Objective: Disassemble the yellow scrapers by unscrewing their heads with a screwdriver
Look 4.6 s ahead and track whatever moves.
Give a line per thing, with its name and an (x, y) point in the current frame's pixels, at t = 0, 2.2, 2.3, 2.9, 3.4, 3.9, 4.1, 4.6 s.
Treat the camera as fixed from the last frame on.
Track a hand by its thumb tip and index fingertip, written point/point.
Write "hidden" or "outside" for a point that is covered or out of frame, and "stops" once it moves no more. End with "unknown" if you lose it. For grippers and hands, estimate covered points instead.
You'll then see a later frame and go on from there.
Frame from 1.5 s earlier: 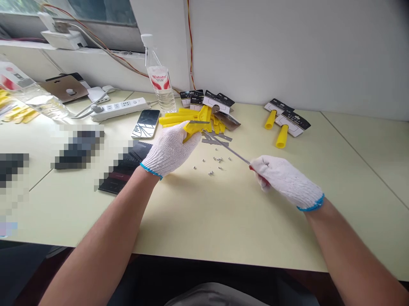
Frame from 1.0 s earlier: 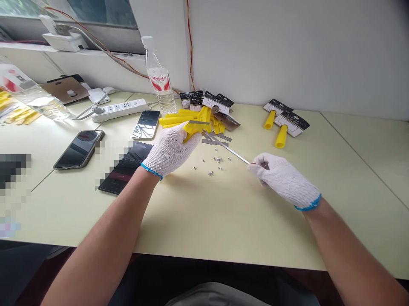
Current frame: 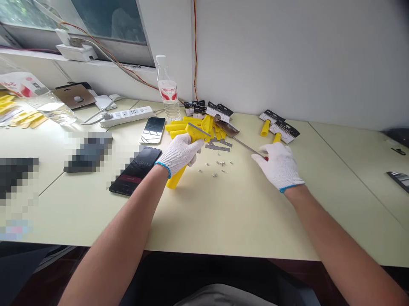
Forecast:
red-handled screwdriver: (253, 150) (267, 153) stops
yellow scraper: (184, 158) hidden (186, 166) (184, 161) (197, 153) (180, 201) (184, 200) (184, 198)
metal scraper blade: (199, 130) (204, 141) (205, 141) (220, 134) hidden hidden hidden hidden
small yellow clamp plate: (197, 134) hidden (202, 145) (201, 139) (224, 145) (234, 156) (232, 161) (224, 158)
right hand: (252, 155)/(256, 153) (217, 148)/(217, 153) (218, 147)/(218, 153) (231, 138)/(233, 144) (222, 132)/(231, 146) (235, 146)/(233, 157) (232, 151)/(232, 161) (228, 151)/(231, 158)

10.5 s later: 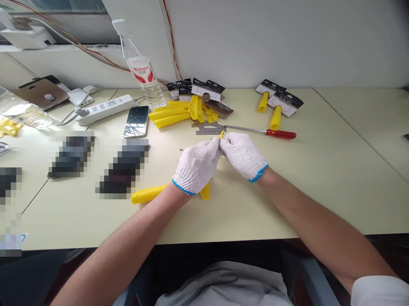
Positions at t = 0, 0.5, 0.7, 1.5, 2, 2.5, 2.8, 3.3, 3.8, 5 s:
small yellow clamp plate: (221, 136) (218, 132) (219, 132) (213, 134) (217, 134) (213, 138) (216, 134) (214, 132) (213, 135) (209, 130)
left hand: (214, 149)/(216, 146) (214, 142)/(214, 149) (214, 144)/(215, 147) (209, 140)/(216, 141) (211, 144)/(214, 138) (210, 146)/(207, 153) (211, 146)/(211, 152) (212, 141)/(211, 149) (211, 143)/(212, 145) (208, 137)/(207, 139)
right hand: (221, 139)/(221, 150) (218, 135)/(220, 145) (218, 135)/(220, 145) (220, 131)/(219, 131) (220, 135)/(216, 138) (214, 139)/(206, 138) (215, 139)/(209, 142) (217, 135)/(210, 135) (214, 137)/(210, 140) (211, 142)/(220, 155)

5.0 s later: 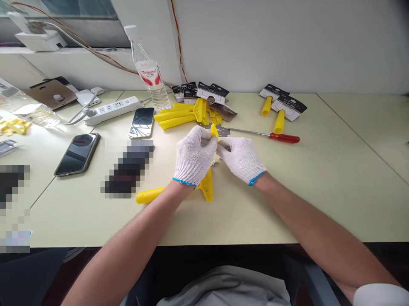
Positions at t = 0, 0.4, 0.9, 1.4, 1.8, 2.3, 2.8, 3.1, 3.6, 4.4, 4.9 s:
small yellow clamp plate: (214, 133) (214, 134) (209, 135) (211, 136) (210, 136) (209, 135) (208, 134) (209, 133) (205, 129) (192, 131) (218, 117)
left hand: (214, 140)/(212, 141) (214, 141)/(208, 148) (212, 137)/(208, 142) (214, 139)/(211, 142) (213, 139)/(209, 142) (213, 137)/(210, 140) (209, 136)/(207, 139) (209, 134)/(208, 141) (200, 133)/(199, 132) (189, 131)/(188, 135) (212, 107)/(214, 109)
right hand: (216, 145)/(224, 157) (216, 147)/(225, 157) (219, 144)/(223, 156) (218, 144)/(221, 155) (219, 144)/(222, 155) (216, 144)/(219, 154) (219, 145)/(221, 152) (220, 145)/(218, 150) (227, 143)/(223, 146) (243, 144)/(242, 149) (244, 142)/(241, 146)

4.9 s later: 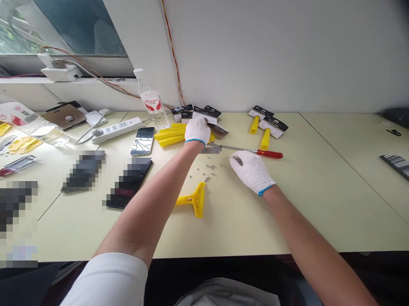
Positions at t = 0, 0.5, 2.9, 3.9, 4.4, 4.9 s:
red-handled screwdriver: (253, 151) (253, 151) (253, 151) (253, 151) (253, 151) (245, 151)
small yellow clamp plate: (210, 137) (207, 145) stops
yellow scraper: (265, 139) (265, 139) (219, 163) (173, 139) (199, 149) (181, 152)
black and white cardboard sleeve: (273, 127) (273, 127) hidden (246, 103) (240, 121) (240, 121)
left hand: (205, 128)/(207, 129) (193, 189)/(189, 180) (202, 143)/(204, 151) (149, 129)/(149, 129) (186, 137)/(192, 142) (184, 137)/(190, 140)
right hand: (233, 159)/(231, 163) (227, 169)/(224, 172) unknown

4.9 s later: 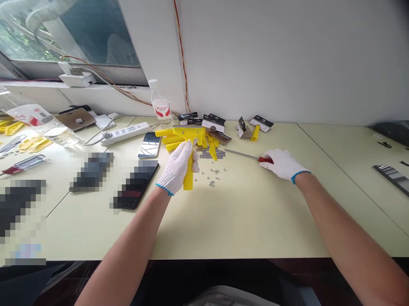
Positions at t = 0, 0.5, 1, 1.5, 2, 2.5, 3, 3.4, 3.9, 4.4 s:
red-handled screwdriver: (248, 156) (239, 155) (227, 168) (228, 169) (227, 170) (231, 174) (228, 175) (232, 175) (229, 172) (227, 171)
yellow scraper: (189, 156) (189, 156) (189, 164) (188, 162) (189, 163) (184, 162) stops
left hand: (194, 141)/(198, 145) (198, 150)/(198, 146) (199, 156)/(200, 151) (198, 156)/(198, 156) (199, 156)/(198, 157) (194, 160)/(199, 154) stops

